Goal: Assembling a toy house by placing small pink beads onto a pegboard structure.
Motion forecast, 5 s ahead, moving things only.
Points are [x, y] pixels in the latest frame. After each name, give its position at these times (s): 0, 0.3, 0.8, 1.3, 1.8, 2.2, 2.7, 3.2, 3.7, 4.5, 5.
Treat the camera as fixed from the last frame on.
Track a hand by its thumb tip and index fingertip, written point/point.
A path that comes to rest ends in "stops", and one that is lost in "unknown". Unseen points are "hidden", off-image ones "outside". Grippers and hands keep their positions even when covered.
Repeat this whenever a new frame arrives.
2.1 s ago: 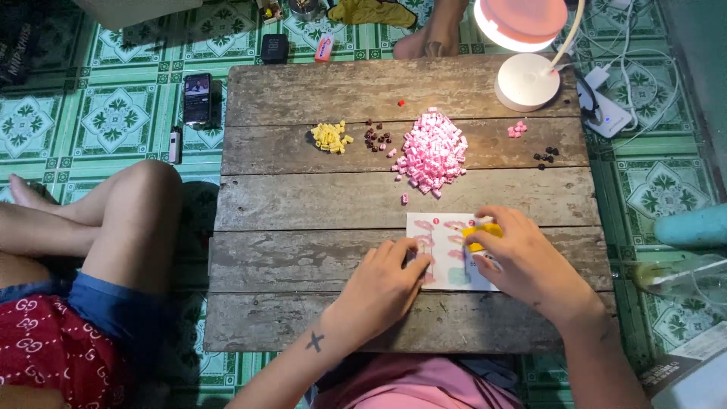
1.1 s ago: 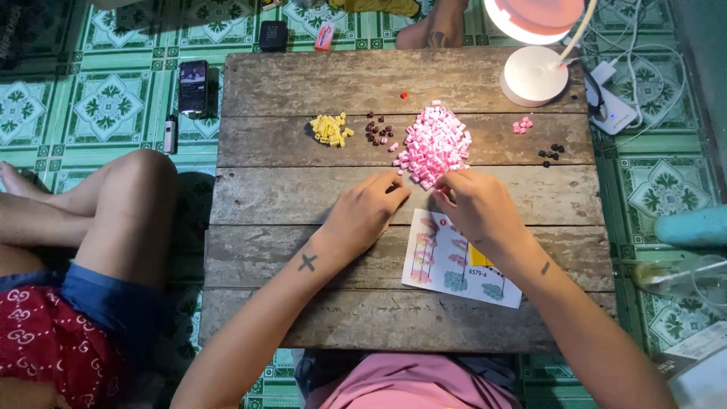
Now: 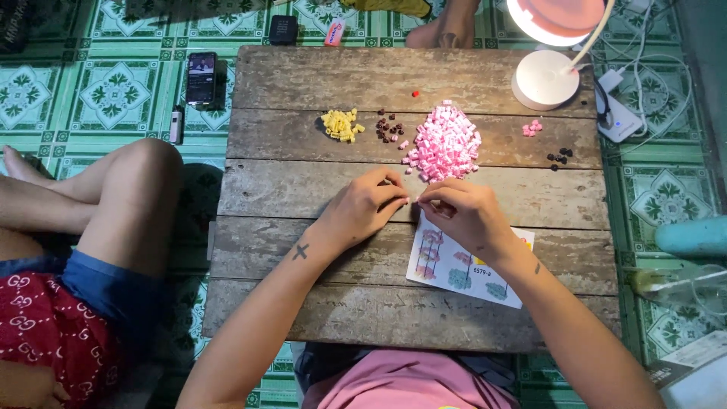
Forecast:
long pink bead strip: [409, 200] [409, 199] [408, 200] [407, 198] [406, 199] [408, 198] [409, 199] [410, 199] [409, 198] [395, 184] [405, 201]
left hand: [404, 200]/[405, 198] [403, 201]/[404, 199] [402, 203]/[403, 201] [397, 200]/[400, 198] [397, 200]/[398, 198] [398, 200]/[400, 198] [397, 200]/[401, 199] [399, 202]/[401, 201] [397, 202]/[399, 201] [385, 188]/[393, 184] [395, 204]/[404, 196]
right hand: [423, 207]/[421, 199] [416, 206]/[413, 199] [416, 211]/[414, 203] [416, 177]/[413, 171] [423, 197]/[419, 190] [423, 204]/[417, 196] [419, 207]/[421, 201] [418, 207]/[420, 201] [419, 208]/[418, 203] [409, 161]/[406, 152] [435, 205]/[425, 194]

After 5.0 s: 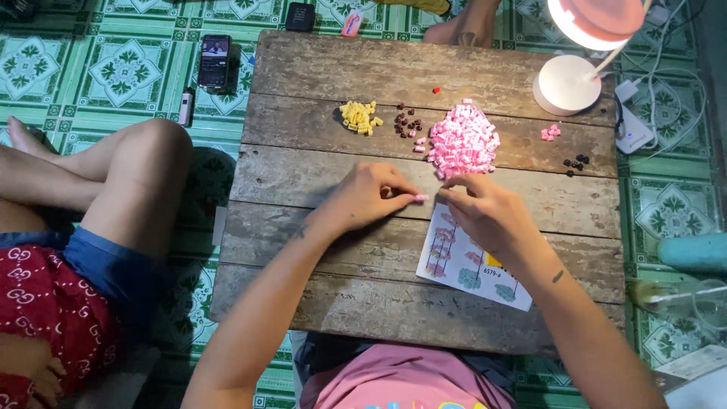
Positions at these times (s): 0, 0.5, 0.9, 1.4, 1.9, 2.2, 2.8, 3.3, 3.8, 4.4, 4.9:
long pink bead strip: [420, 198] [427, 201] [426, 201] [426, 200] [428, 202] [420, 190] [435, 182] stops
left hand: [411, 200]/[420, 193] [415, 202]/[417, 200] [414, 203]/[416, 201] [413, 201]/[415, 198] [411, 202]/[413, 193] [409, 187]/[415, 182] [433, 179]/[436, 157] [434, 181]/[434, 161] stops
right hand: [449, 204]/[440, 192] [438, 213]/[437, 204] [438, 213]/[437, 204] [437, 212]/[436, 204] [422, 150]/[420, 148] [430, 165]/[429, 160] [443, 182]/[439, 166] stops

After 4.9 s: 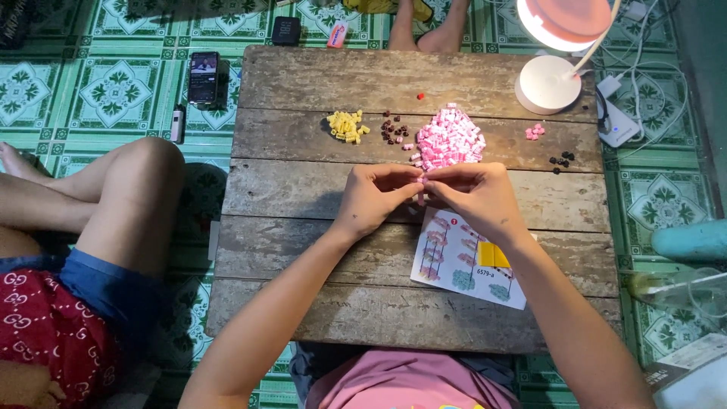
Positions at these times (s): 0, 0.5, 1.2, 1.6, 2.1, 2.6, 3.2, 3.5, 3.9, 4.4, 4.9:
long pink bead strip: [421, 190] [420, 190] [419, 192] [419, 192] [420, 192] [418, 191] [398, 190] [397, 191] [396, 196] stops
left hand: [423, 187]/[422, 170] [420, 185]/[421, 168] [421, 186]/[418, 168] [422, 186]/[418, 168] [422, 189]/[420, 171] [419, 189]/[420, 171] [385, 180]/[386, 179] [389, 185]/[388, 184] [395, 200]/[387, 191] [399, 208]/[396, 191] [396, 209]/[398, 194]
right hand: [427, 189]/[422, 173] [427, 189]/[422, 175] [422, 191]/[419, 177] [425, 189]/[422, 176] [426, 190]/[421, 175] [422, 188]/[418, 176] [417, 152]/[408, 149] [413, 165]/[407, 157] [432, 211]/[423, 201] [429, 221]/[420, 209] [420, 218]/[412, 207]

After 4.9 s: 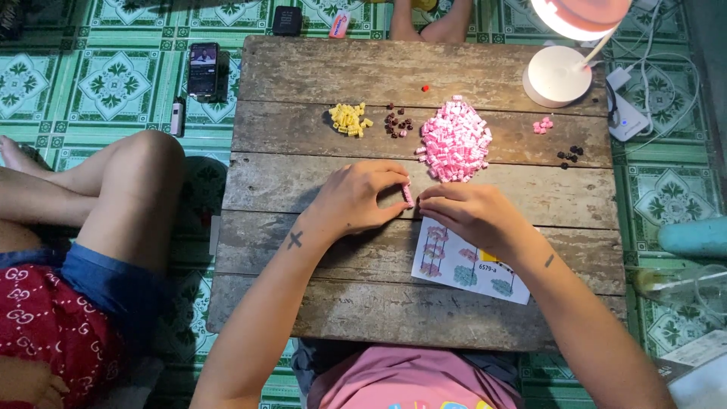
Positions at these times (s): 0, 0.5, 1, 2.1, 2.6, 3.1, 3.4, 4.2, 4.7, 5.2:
long pink bead strip: [407, 194] [407, 196] [407, 196] [408, 195] [408, 196] [407, 196] [407, 197] [407, 192] [420, 196] [423, 196]
left hand: [401, 206]/[403, 190] [402, 201]/[404, 192] [402, 201]/[404, 193] [404, 200]/[404, 191] [404, 200]/[404, 191] [405, 201]/[405, 191] [403, 201]/[403, 193] [402, 199]/[402, 192] [418, 200]/[403, 192] [415, 157]/[414, 150]
right hand: [426, 215]/[418, 204] [419, 214]/[414, 206] [419, 213]/[413, 206] [420, 214]/[415, 206] [419, 214]/[415, 206] [420, 213]/[415, 204] [419, 214]/[413, 204] [421, 212]/[415, 204] [461, 167]/[457, 152] [463, 164]/[458, 158]

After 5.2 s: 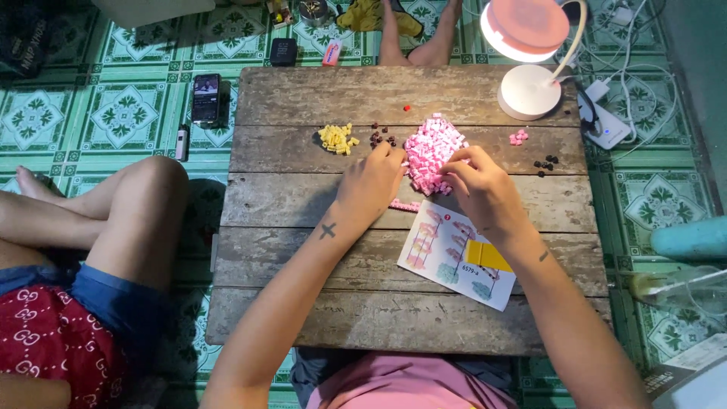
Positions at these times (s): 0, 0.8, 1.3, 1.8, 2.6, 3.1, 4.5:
short pink bead strip: hidden [420, 181] [420, 187] [421, 188] [410, 169] [415, 175] [426, 183]
left hand: [402, 171]/[401, 165] [419, 189]/[417, 168] [422, 196]/[421, 180] [422, 195]/[423, 181] [410, 174]/[408, 162] [411, 179]/[413, 167] [425, 186]/[426, 172]
right hand: [445, 175]/[440, 171] [427, 192]/[423, 175] [430, 192]/[424, 176] [426, 191]/[423, 175] [433, 181]/[429, 171] [427, 186]/[431, 180] [430, 189]/[424, 185]

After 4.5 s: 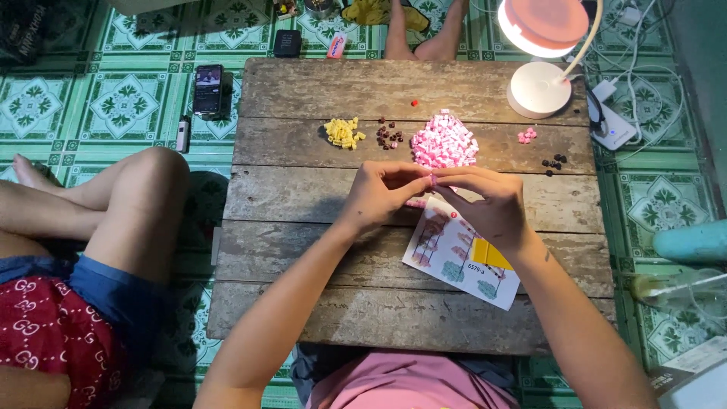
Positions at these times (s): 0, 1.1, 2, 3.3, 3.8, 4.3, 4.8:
long pink bead strip: [415, 202] [415, 202] [415, 202] [428, 222] [428, 229] stops
short pink bead strip: [433, 180] [433, 179] [434, 182] [450, 210] [441, 225] [435, 230] [432, 231]
left hand: [431, 182]/[433, 168] [431, 182]/[432, 168] [436, 188]/[435, 171] [416, 220]/[418, 216] [419, 228]/[419, 221] [424, 245]/[416, 226] [424, 245]/[418, 228]
right hand: [437, 186]/[431, 182] [437, 187]/[432, 181] [436, 193]/[431, 183] [450, 220]/[440, 200] [441, 237]/[444, 228] [444, 237]/[436, 227] [440, 240]/[432, 229]

